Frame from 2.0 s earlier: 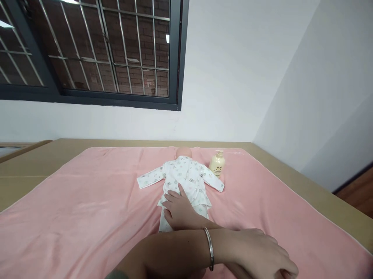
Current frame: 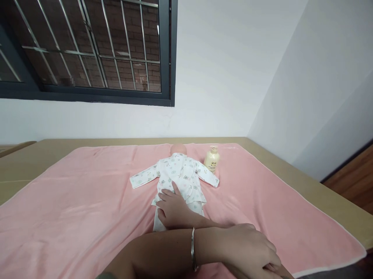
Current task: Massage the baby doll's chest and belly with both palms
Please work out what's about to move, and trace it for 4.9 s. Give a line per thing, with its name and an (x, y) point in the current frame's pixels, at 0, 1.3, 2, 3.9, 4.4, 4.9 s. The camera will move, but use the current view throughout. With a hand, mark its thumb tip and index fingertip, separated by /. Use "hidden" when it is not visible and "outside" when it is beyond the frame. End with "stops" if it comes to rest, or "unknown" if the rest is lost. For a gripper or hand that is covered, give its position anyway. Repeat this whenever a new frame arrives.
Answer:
left hand: outside (201, 133)/(212, 141) (202, 154)/(212, 159) (175, 148)/(190, 150) (165, 147)/(190, 139) (203, 162)/(205, 146)
right hand: (159, 209)/(159, 209) (199, 151)/(194, 152) (211, 150)/(211, 144) (169, 190)/(171, 161) (169, 185)/(173, 152) (202, 161)/(206, 137)

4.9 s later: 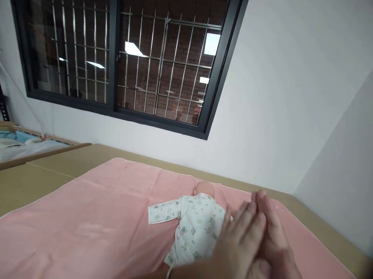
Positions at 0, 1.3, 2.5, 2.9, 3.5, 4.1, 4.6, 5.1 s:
baby doll in white patterned pajamas: (196, 232) (204, 232) (202, 235) (199, 235) (199, 238) stops
left hand: (266, 243)/(260, 211) (199, 197)/(201, 194) (201, 201)/(201, 199) (199, 201)/(198, 197) (201, 203)/(200, 199) (201, 203)/(199, 200) (201, 203)/(198, 200) (201, 203)/(195, 206)
right hand: (260, 237)/(264, 199) (208, 208)/(209, 198) (211, 204)/(211, 203) (207, 206)/(208, 200) (208, 207)/(207, 202) (208, 205)/(208, 204) (209, 205)/(208, 202) (210, 206)/(211, 211)

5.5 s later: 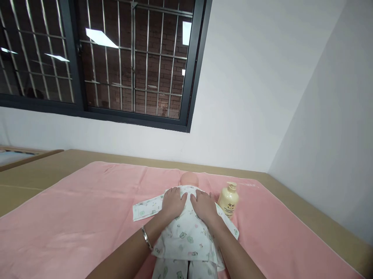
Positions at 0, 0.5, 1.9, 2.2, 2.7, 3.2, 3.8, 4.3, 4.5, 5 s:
left hand: (185, 193)/(181, 191) (186, 192)/(184, 189) (185, 195)/(188, 189) (185, 196)/(189, 192) (184, 193)/(181, 183) (180, 192)/(178, 181) (181, 192)/(180, 184) (186, 183)/(187, 176) (196, 177)/(199, 174) (207, 176)/(220, 182)
right hand: (193, 194)/(194, 196) (193, 193)/(196, 195) (193, 196)/(194, 191) (194, 196)/(192, 194) (193, 193)/(194, 183) (189, 196)/(188, 186) (190, 195)/(188, 186) (188, 198)/(186, 189) (208, 188)/(201, 177) (232, 191)/(225, 180)

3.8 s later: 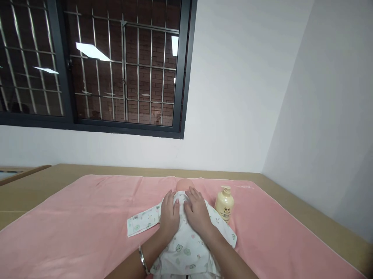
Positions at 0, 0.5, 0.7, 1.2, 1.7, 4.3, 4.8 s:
left hand: (176, 200)/(176, 191) (180, 191)/(181, 183) (190, 184)/(193, 180) (201, 181)/(215, 186) (201, 192)/(213, 202) unknown
right hand: (186, 202)/(183, 193) (184, 206)/(181, 196) (202, 193)/(196, 183) (227, 195)/(219, 183) (224, 192)/(219, 183) (167, 246)/(173, 211) unknown

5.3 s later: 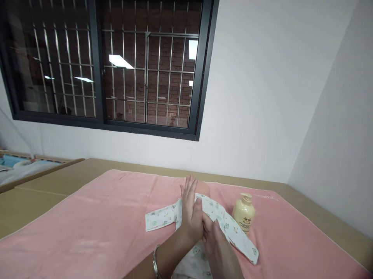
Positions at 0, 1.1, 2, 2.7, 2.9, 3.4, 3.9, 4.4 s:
baby doll in white patterned pajamas: (199, 232) (203, 224) (201, 238) stops
left hand: (199, 193)/(198, 178) (195, 195)/(194, 191) (195, 199)/(195, 193) (196, 206)/(198, 198) stops
right hand: (212, 222)/(200, 199) (203, 208)/(206, 199) (201, 209)/(199, 199) (205, 207)/(208, 200) (203, 207)/(208, 202) (205, 206)/(204, 199) unknown

